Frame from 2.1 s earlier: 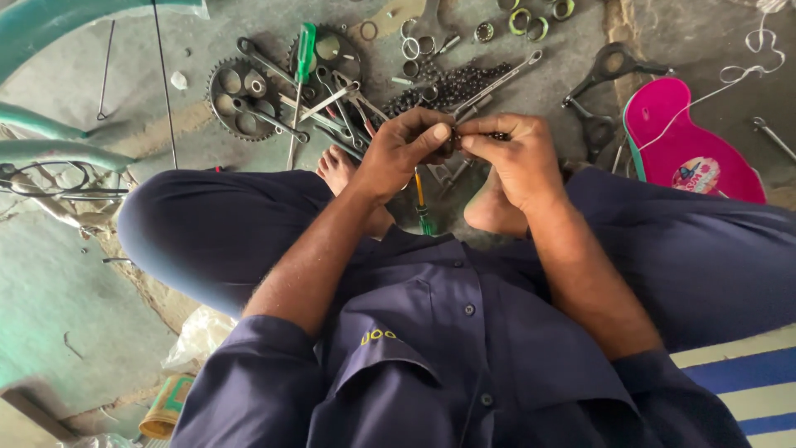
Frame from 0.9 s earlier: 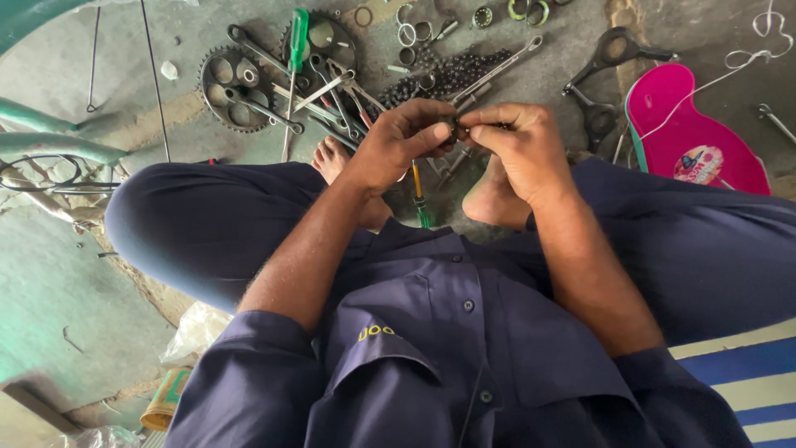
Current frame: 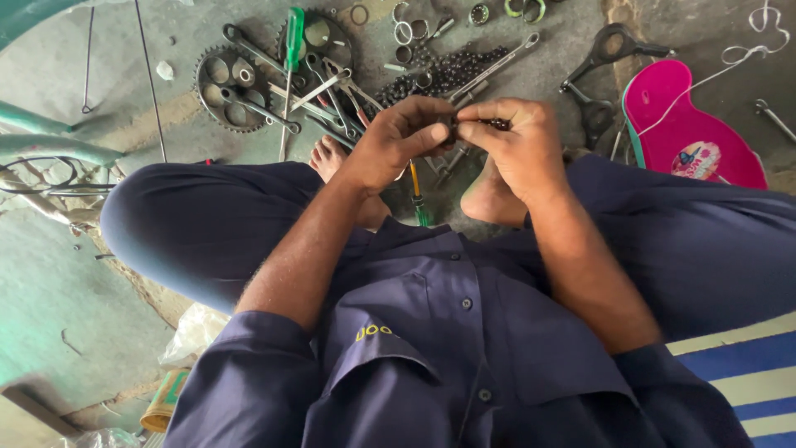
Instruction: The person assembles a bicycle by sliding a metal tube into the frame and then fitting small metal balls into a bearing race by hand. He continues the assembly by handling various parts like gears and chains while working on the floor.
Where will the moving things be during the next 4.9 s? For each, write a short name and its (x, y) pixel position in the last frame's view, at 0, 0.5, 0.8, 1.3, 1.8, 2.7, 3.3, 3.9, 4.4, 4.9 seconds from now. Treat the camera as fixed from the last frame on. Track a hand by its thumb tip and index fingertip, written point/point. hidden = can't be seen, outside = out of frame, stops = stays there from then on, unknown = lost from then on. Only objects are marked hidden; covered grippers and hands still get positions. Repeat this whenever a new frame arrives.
round metal bearing cup: (448, 129) (444, 127) (445, 126) (443, 123) (443, 125) (449, 123) (448, 126) (448, 131) (450, 133) (465, 104)
left hand: (443, 128)/(452, 108) (438, 123)/(447, 108) (442, 129)/(449, 106) (436, 119)/(448, 102) (437, 116)/(448, 105) (445, 134)/(454, 102) (440, 123)/(450, 106) (439, 121)/(453, 114) (441, 116)/(458, 120) (464, 122)/(467, 86)
right hand: (466, 128)/(464, 116) (460, 130)/(459, 117) (470, 123)/(471, 114) (474, 123)/(461, 113) (470, 114)/(464, 111) (480, 123)/(473, 113) (468, 130)/(467, 117) (477, 127)/(474, 115) (471, 134)/(471, 122) (441, 179)/(446, 169)

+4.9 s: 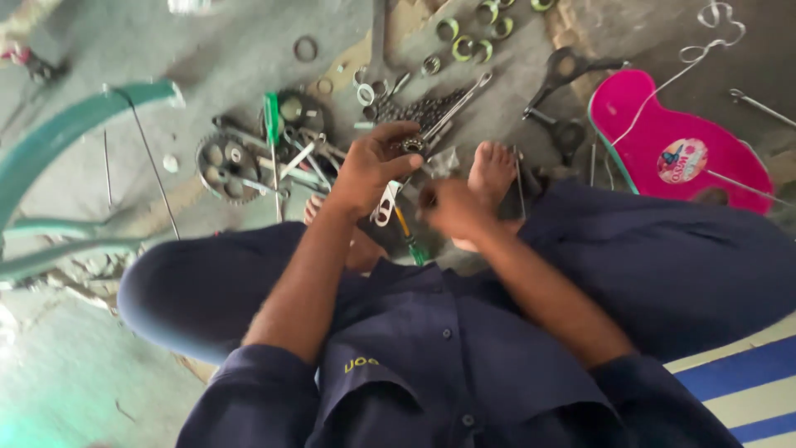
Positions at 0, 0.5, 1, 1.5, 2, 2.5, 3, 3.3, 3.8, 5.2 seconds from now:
round metal bearing cup: (413, 147) (495, 92) (514, 73) stops
round metal bearing cup: (501, 26) (501, 26) (511, 28) (520, 31) (368, 200) (400, 192) (419, 185) (427, 187) stops
left hand: (417, 162)/(415, 130) (486, 108)/(502, 82) (488, 35)/(500, 22) (551, 41)/(537, 16) (379, 223)/(369, 183) (401, 212)/(401, 173) (418, 189)/(424, 167) (420, 185)/(428, 169) (423, 185)/(431, 172) (424, 190)/(431, 173)
right hand: (419, 213)/(423, 203) (413, 246)/(409, 242) (416, 239)/(414, 234) (406, 227)/(407, 226) (416, 217)/(409, 212) (433, 229)/(424, 222) (458, 186)/(446, 177) (446, 189)/(443, 178) stops

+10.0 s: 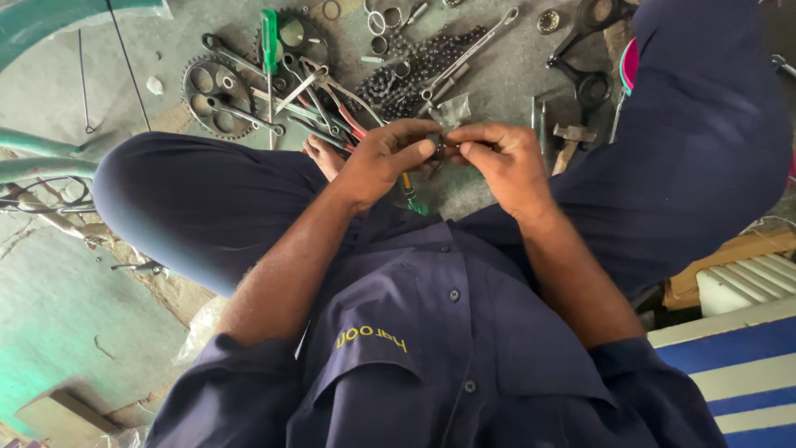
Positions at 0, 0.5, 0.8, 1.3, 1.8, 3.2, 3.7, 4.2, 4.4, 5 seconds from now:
round metal bearing cup: (435, 147) (435, 148) (433, 147) (432, 148) (431, 151) (489, 84) stops
round metal bearing cup: hidden hidden hidden hidden hidden outside outside (443, 136) (408, 150) (413, 145)
handful of small steel balls: (490, 146) (484, 146) (484, 139) (486, 146) (478, 148) hidden hidden hidden hidden (467, 146)
left hand: (429, 146)/(438, 128) (427, 141)/(438, 131) (425, 137)/(440, 134) (425, 133)/(443, 139) (425, 132)/(441, 145) outside outside (449, 156)/(452, 110) (412, 172)/(413, 122) (412, 164)/(414, 126)
right hand: (463, 146)/(453, 136) (453, 147)/(452, 136) (460, 143)/(461, 130) (453, 146)/(451, 136) (447, 153)/(451, 144) (425, 216)/(432, 207) (434, 191)/(429, 185) (448, 157)/(450, 145) (456, 155)/(447, 145) (439, 151)/(434, 138)

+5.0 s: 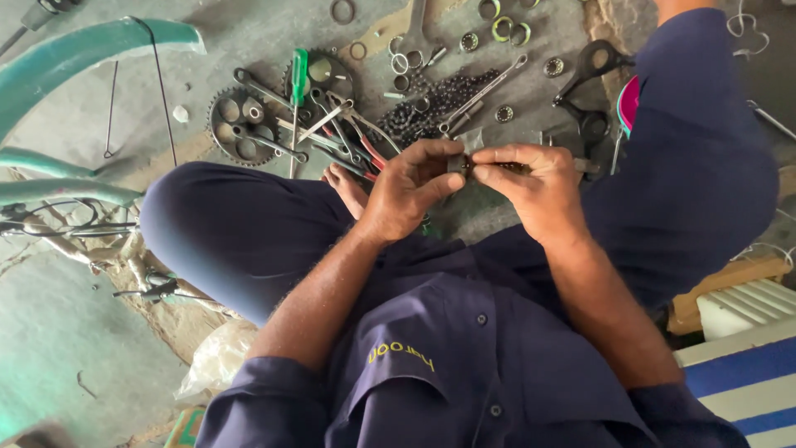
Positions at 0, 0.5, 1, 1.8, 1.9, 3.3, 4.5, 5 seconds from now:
right hand: (483, 171)/(478, 159) (471, 173)/(478, 160) (478, 172)/(476, 157) (490, 174)/(494, 165) (494, 181)/(493, 171) (472, 172)/(483, 163) (474, 170)/(470, 159) (466, 170)/(479, 161)

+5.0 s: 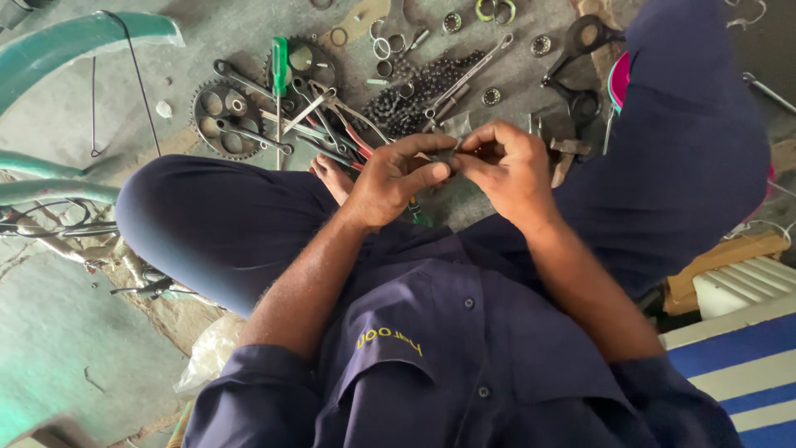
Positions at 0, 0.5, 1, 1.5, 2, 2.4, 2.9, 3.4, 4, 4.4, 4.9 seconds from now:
left hand: (444, 170)/(448, 141) (438, 167)/(440, 131) (438, 163)/(442, 137) (438, 162)/(444, 140) (430, 152)/(443, 137) (439, 163)/(444, 130) (438, 165)/(443, 134) (433, 158)/(450, 136) (429, 156)/(448, 130) (418, 157)/(440, 122) (424, 159)/(439, 125)
right hand: (455, 160)/(467, 150) (483, 170)/(473, 159) (468, 156)/(462, 144) (464, 158)/(462, 146) (486, 138)/(484, 129) (470, 179)/(462, 170) (459, 159)/(457, 136) (469, 160)/(466, 146) (463, 169)/(456, 152) (468, 168)/(468, 151) (466, 169)/(467, 153)

